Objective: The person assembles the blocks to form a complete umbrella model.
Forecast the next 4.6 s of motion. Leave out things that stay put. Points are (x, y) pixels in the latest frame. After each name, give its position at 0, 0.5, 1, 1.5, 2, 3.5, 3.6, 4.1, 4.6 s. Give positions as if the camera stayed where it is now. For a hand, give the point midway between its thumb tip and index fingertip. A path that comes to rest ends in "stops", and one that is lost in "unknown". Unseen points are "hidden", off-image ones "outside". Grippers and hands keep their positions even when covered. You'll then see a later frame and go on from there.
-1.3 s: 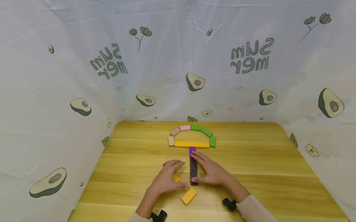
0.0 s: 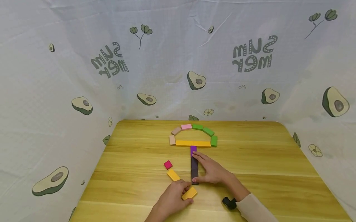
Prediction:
yellow rectangular block: (190, 194) (185, 189) (186, 192) (185, 192) (186, 191) (180, 185) stops
yellow rectangular block: (174, 176) (174, 176) (174, 176) (174, 176) (174, 176) (164, 166) (165, 166) (165, 169) (167, 174)
left hand: (199, 196) (195, 191) (196, 194) (196, 194) (196, 193) (174, 171) (174, 170) (175, 172) (176, 177)

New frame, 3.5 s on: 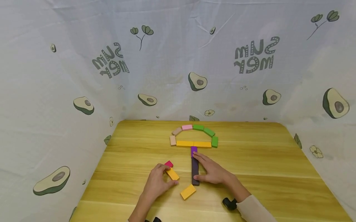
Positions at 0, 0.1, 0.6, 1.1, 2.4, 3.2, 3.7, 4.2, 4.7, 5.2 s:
yellow rectangular block: (172, 175) (173, 174) (173, 177) (175, 182) (175, 186) stops
left hand: (181, 178) (181, 177) (182, 179) (183, 184) (184, 189) (178, 172) (176, 162) (176, 164) (176, 164) (178, 170)

